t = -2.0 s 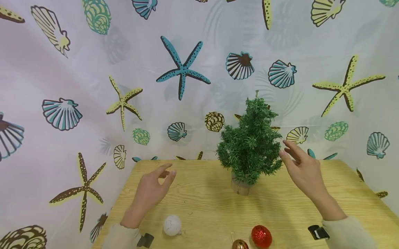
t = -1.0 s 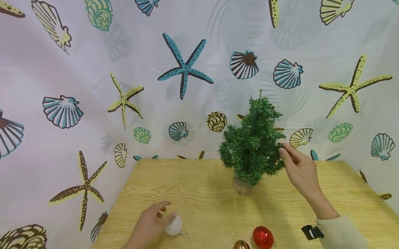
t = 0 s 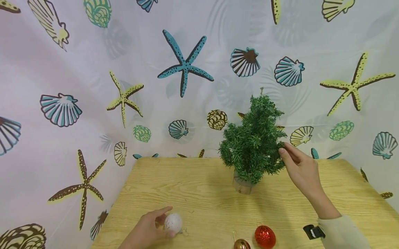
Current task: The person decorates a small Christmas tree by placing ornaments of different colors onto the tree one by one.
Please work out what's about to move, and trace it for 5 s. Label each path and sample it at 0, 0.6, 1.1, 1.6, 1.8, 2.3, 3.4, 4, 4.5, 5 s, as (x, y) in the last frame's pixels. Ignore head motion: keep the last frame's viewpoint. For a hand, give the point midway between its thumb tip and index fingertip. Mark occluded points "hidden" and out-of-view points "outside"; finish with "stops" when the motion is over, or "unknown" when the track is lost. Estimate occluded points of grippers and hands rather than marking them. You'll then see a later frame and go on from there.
white ball ornament: (173, 223) (173, 223) (173, 222) (177, 210) (179, 206) (186, 195) (200, 175) (207, 172) (210, 172) (211, 176)
left hand: (176, 215) (178, 217) (178, 214) (182, 204) (184, 200) (190, 189) (204, 171) (210, 168) (214, 168) (215, 171)
right hand: (280, 145) (279, 146) (279, 147) (280, 146) (280, 146) (281, 146) (279, 150) (260, 157) (236, 169) (231, 173)

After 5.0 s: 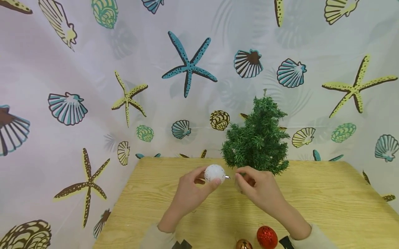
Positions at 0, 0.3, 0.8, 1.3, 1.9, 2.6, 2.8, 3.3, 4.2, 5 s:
white ball ornament: (214, 175) (221, 184) (236, 188) (236, 193) (237, 193) (237, 182) stops
left hand: (218, 171) (223, 180) (228, 185) (234, 178) (235, 176) (237, 163) (237, 161) (237, 161) (236, 165) (236, 165)
right hand: (235, 173) (235, 171) (233, 172) (232, 175) (236, 176) (241, 168) (241, 166) (242, 165) (240, 168) (240, 169)

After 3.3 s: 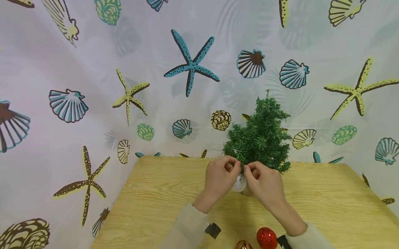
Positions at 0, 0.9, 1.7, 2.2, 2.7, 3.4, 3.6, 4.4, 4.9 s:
left hand: (239, 162) (237, 166) (237, 166) (238, 167) (238, 167) (226, 178) (224, 183) (209, 206) (204, 230)
right hand: (244, 167) (241, 169) (241, 170) (249, 163) (266, 156) (287, 145) (285, 144) stops

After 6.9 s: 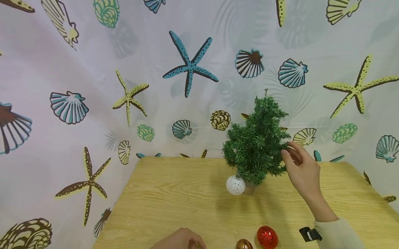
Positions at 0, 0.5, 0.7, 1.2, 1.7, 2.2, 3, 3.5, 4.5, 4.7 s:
small dark red ball ornament: hidden hidden hidden hidden hidden (211, 242) (216, 218) (227, 207) (238, 190) (239, 188)
left hand: (206, 248) (209, 248) outside outside (209, 247) (211, 237) (217, 213) (227, 203) (237, 188) (239, 186)
right hand: (282, 145) (281, 145) (281, 145) (281, 145) (280, 146) (279, 147) (277, 150) (271, 153) (254, 161) (252, 161)

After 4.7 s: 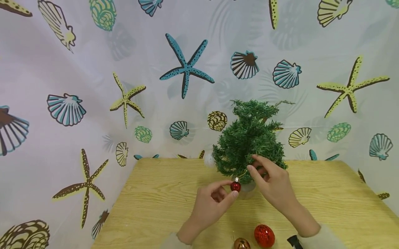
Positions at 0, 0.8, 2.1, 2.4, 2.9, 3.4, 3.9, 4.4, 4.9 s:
small dark red ball ornament: (236, 187) (236, 180) (242, 186) (241, 187) (243, 184) (244, 180) (241, 174) (238, 178) (238, 180)
left hand: (235, 185) (236, 178) (242, 183) (241, 173) (244, 167) (244, 158) (245, 153) (243, 157) (244, 159)
right hand: (248, 161) (247, 166) (244, 170) (243, 171) (246, 166) (249, 161) (250, 160) (247, 162) (245, 164)

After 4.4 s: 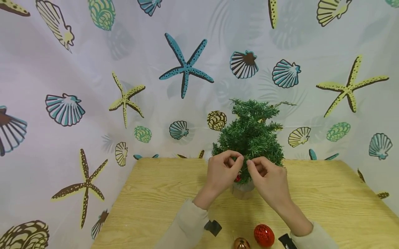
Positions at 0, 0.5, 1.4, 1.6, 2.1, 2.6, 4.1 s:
left hand: (243, 156) (244, 159) (241, 161) (240, 161) (237, 165) (234, 176) (235, 235)
right hand: (247, 162) (245, 163) (263, 154) (270, 149) (278, 144) (278, 146) (277, 149)

